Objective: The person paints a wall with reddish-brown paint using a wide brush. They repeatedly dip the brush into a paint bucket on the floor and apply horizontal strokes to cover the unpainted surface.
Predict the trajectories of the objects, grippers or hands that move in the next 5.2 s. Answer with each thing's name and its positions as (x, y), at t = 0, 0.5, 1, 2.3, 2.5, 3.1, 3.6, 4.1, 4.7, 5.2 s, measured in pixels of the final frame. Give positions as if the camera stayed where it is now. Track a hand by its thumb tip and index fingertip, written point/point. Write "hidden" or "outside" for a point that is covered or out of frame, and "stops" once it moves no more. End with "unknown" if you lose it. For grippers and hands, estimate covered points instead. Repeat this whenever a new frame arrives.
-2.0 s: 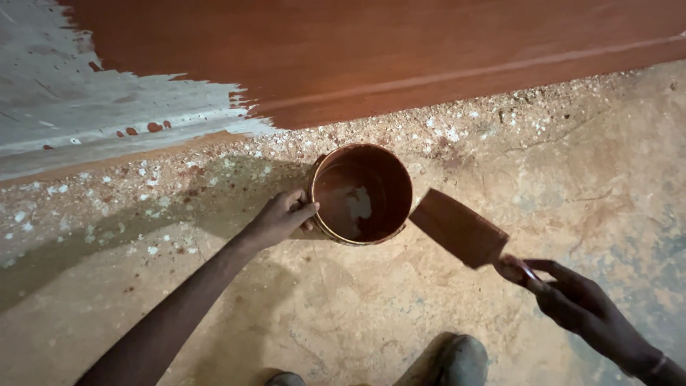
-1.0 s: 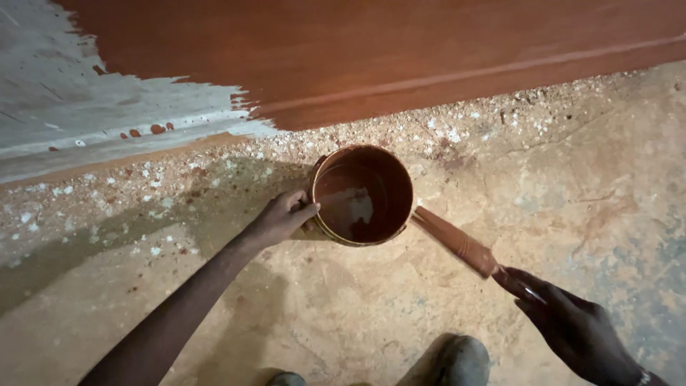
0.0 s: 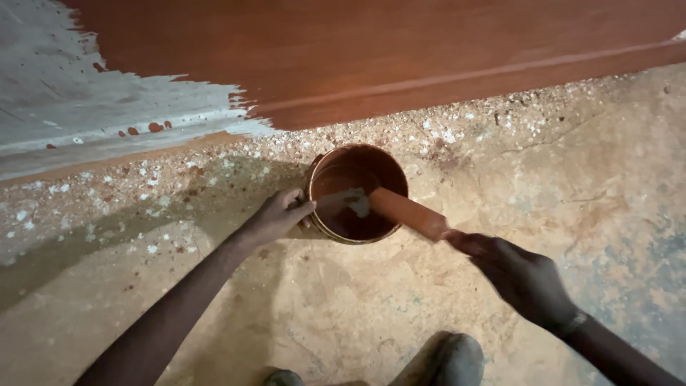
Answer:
wide paintbrush with red handle: (437, 228) (471, 259) (418, 240) (368, 68) outside hidden hidden hidden hidden hidden
left hand: (315, 206)/(311, 211) (315, 207)/(312, 212) (315, 206)/(310, 211) (241, 138)/(238, 153) (191, 95)/(199, 121) outside outside outside outside outside
right hand: (482, 265)/(472, 238) (512, 290)/(485, 255) (460, 258)/(443, 264) (408, 150)/(388, 130) (371, 64)/(331, 59) unknown

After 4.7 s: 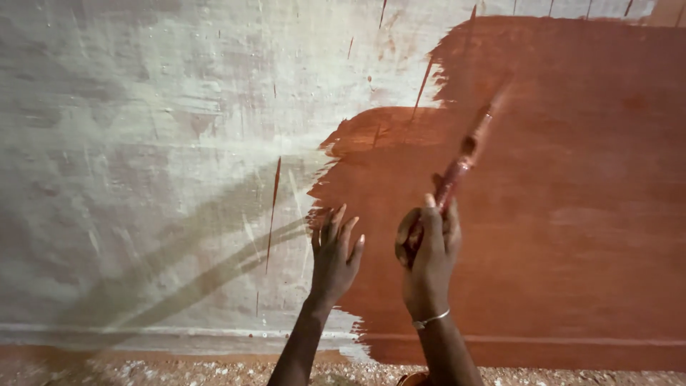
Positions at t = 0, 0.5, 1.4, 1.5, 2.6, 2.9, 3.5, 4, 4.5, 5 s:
wide paintbrush with red handle: (471, 145) (327, 177) (488, 172) (442, 171) (475, 183) (346, 207) (324, 194) (413, 174) (493, 181) (483, 159)
left hand: (362, 239)/(354, 217) (367, 245)/(361, 226) (369, 243)/(362, 220) (369, 243)/(363, 219) (362, 236)/(364, 225) (355, 238)/(355, 231) (356, 242)/(353, 241) (361, 236)/(358, 234) (363, 239)/(360, 237) (385, 240)/(381, 236)
right hand: (427, 203)/(428, 180) (363, 222)/(357, 241) (446, 211)/(442, 200) (423, 211)/(419, 210) (447, 224)/(438, 221) (370, 246)/(368, 259) (356, 234)/(353, 249) (398, 212)/(392, 215) (447, 207)/(438, 205) (488, 201)/(463, 197)

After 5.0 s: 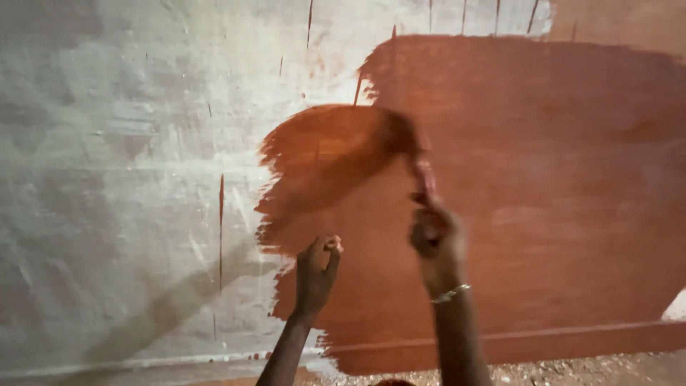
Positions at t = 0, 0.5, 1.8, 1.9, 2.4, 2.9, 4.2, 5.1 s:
wide paintbrush with red handle: (418, 163) (361, 199) (266, 248) (325, 225) (253, 244) (299, 236) (269, 288) (348, 254)
left hand: (340, 248)/(336, 243) (368, 250)/(363, 245) (342, 277)/(342, 278) (336, 273)/(333, 279) (322, 276)/(324, 277) (331, 279)/(332, 280) (352, 322)/(353, 314) (331, 307)/(330, 307)
right hand: (425, 201)/(405, 199) (402, 230)/(382, 236) (308, 272)/(304, 278) (333, 262)/(327, 271) (299, 270)/(295, 282) (305, 270)/(307, 285) (300, 312)/(301, 323) (328, 292)/(323, 307)

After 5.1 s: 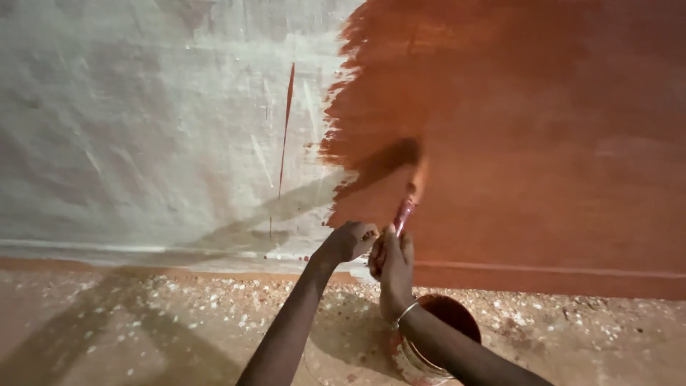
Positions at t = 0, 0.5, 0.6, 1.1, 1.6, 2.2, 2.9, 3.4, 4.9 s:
wide paintbrush with red handle: (414, 190) (353, 197) (415, 190) (375, 185) (307, 185) (301, 195) (369, 184) (307, 192) (514, 158)
left hand: (374, 238)/(373, 237) (377, 237)/(373, 234) (377, 229)/(374, 234) (354, 215)/(356, 203) (354, 236)/(354, 224) (358, 242)/(359, 228) (361, 239)/(360, 231) (367, 244)/(374, 226) (394, 230)/(393, 230)
right hand: (386, 228)/(378, 242) (356, 236)/(352, 244) (387, 224)/(377, 240) (364, 223)/(357, 236) (339, 218)/(340, 230) (337, 232)/(335, 241) (369, 217)/(361, 230) (348, 227)/(346, 242) (460, 190)/(453, 206)

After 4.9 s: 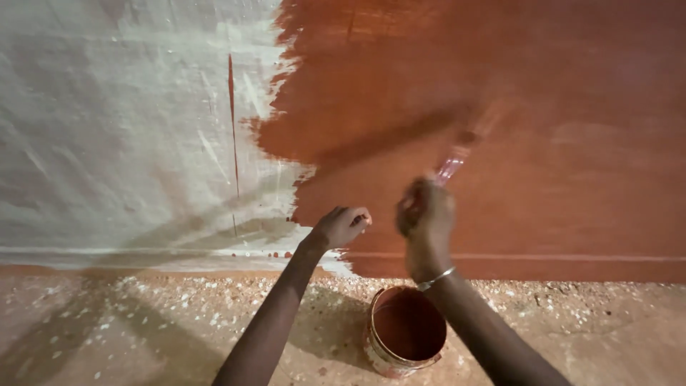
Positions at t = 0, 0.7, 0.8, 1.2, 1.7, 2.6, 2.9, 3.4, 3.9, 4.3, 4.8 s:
wide paintbrush with red handle: (466, 142) (355, 110) (270, 135) (445, 94) (525, 93) (266, 93) (522, 66) (500, 59) (402, 122) (562, 124) (464, 196)
left hand: (366, 221)/(365, 221) (379, 194)/(381, 180) (385, 200)/(389, 189) (382, 200)/(383, 190) (385, 203)/(385, 202) (388, 194)/(397, 189) (382, 199)/(383, 196) (391, 204)/(392, 199) (412, 202)/(412, 192) (418, 205)/(419, 195) (358, 283)/(355, 278)
right hand: (417, 177)/(411, 193) (390, 158)/(380, 177) (349, 171)/(336, 189) (406, 131)/(403, 154) (452, 117)/(441, 140) (331, 125)/(328, 150) (467, 103)/(450, 120) (496, 110)/(476, 121) (462, 165)/(451, 178) (541, 160)/(531, 171) (518, 232)/(510, 226)

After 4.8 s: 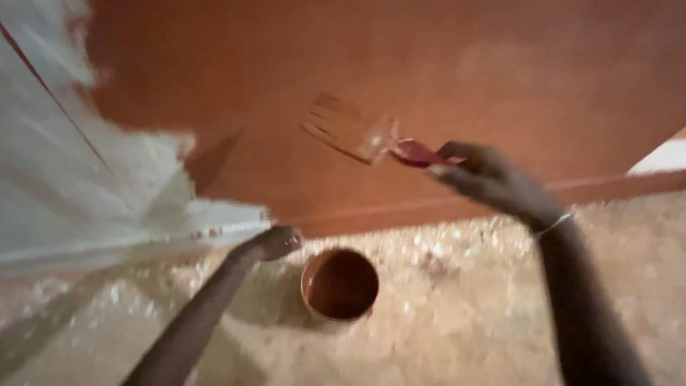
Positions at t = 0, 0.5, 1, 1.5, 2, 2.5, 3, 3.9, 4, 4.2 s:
wide paintbrush with red handle: (381, 143) (345, 261) (328, 274) (371, 267) (410, 263) (408, 242) (405, 266) (416, 262) (425, 257) (440, 215)
left hand: (304, 244)/(303, 240) (294, 270)/(296, 265) (309, 267)/(307, 262) (304, 268)/(302, 264) (305, 267)/(300, 267) (305, 267)/(300, 265) (305, 273)/(304, 251) (303, 266)/(303, 258) (294, 254)/(298, 247) (282, 222)/(282, 213)
right hand: (434, 178)/(433, 172) (349, 259)/(361, 256) (340, 262)/(328, 255) (398, 252)/(402, 253) (461, 259)/(449, 253) (453, 245)/(446, 234) (458, 272)/(445, 263) (464, 270)/(452, 264) (476, 270)/(463, 262) (465, 261)/(456, 248)

